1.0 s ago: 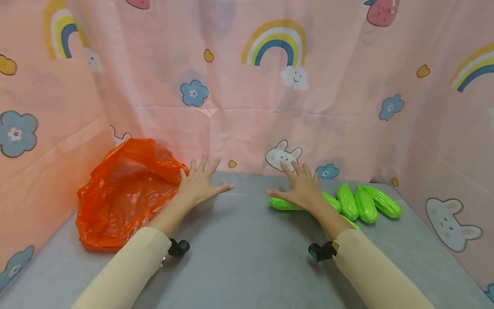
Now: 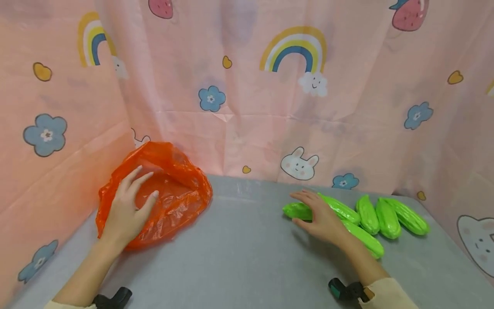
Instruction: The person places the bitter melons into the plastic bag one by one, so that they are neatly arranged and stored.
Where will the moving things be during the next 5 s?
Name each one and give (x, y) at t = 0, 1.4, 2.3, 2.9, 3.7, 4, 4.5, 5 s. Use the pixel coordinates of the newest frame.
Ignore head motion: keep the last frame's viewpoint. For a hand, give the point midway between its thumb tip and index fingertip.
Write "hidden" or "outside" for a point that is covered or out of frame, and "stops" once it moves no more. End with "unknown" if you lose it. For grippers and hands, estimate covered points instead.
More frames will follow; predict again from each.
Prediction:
orange plastic bag: (154, 195) (157, 198) (170, 196) (196, 194) (195, 196) stops
green bitter melon: (299, 211) (299, 213) (298, 210) (301, 211) (302, 213) (301, 212) (286, 203) (263, 190)
left hand: (164, 182) (136, 197) (154, 192) (172, 186) (166, 188) (165, 191) stops
right hand: (298, 207) (304, 213) (306, 204) (304, 207) (306, 209) (308, 205) (294, 193) (266, 186)

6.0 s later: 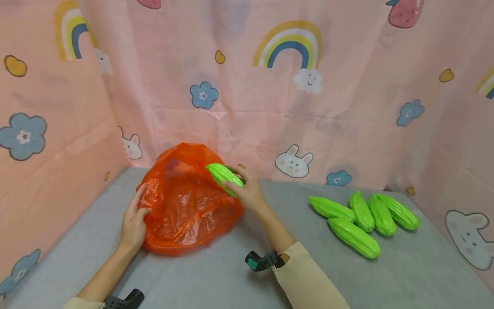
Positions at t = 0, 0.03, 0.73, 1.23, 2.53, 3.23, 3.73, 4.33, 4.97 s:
green bitter melon: (225, 179) (225, 179) (226, 184) (220, 195) stops
right hand: (231, 174) (232, 175) (231, 178) (227, 187) (226, 194) (226, 193) (226, 190) (232, 179) (252, 180)

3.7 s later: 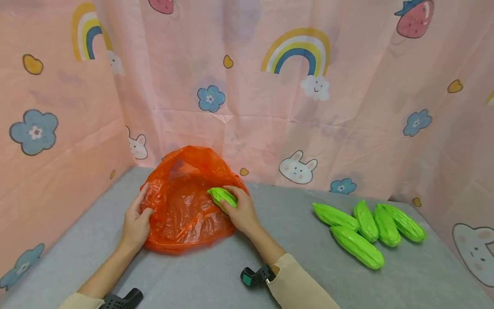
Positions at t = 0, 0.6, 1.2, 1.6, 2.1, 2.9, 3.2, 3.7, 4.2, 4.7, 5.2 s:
right hand: (229, 193) (236, 182) (255, 184) (275, 186) (301, 193) (337, 209) (353, 214) (366, 217) (365, 224) (359, 227) (352, 229)

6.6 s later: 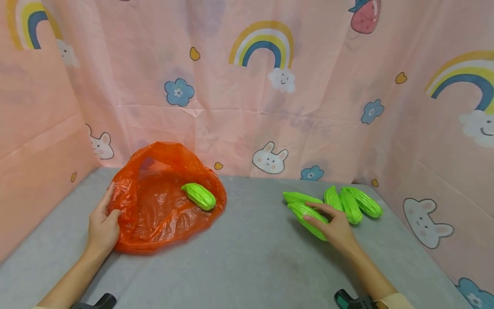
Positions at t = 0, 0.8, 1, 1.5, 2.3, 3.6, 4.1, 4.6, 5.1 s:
green bitter melon: (310, 221) (279, 208) (273, 204) (253, 202) (220, 194) (196, 178) (192, 183) (188, 194) (186, 201)
left hand: (125, 193) (124, 192) (124, 192) (124, 191) (125, 190) (134, 179) stops
right hand: (311, 209) (283, 195) (277, 192) (254, 194) (220, 187) (200, 171) (195, 175) (191, 184) (189, 190)

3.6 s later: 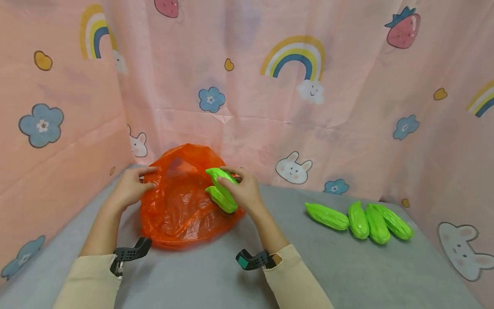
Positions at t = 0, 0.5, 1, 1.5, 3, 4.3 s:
green bitter melon: (223, 180) (218, 185) (214, 195) (211, 202) (213, 210) (213, 210)
right hand: (226, 174) (221, 178) (217, 186) (214, 191) (224, 183) (289, 187)

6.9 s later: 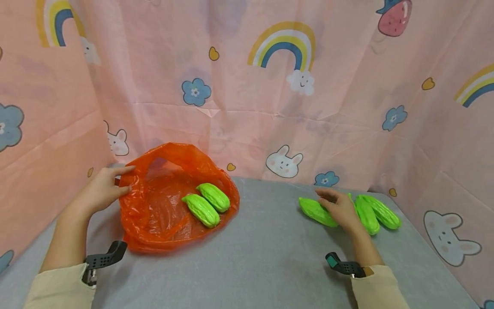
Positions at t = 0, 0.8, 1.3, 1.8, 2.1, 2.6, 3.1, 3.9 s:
green bitter melon: (318, 212) (309, 216) (295, 212) (293, 209) (291, 211) (282, 206) (257, 200) (204, 192)
right hand: (323, 194) (308, 201) (295, 202) (292, 203) (291, 202) (282, 199) (259, 193) (208, 187)

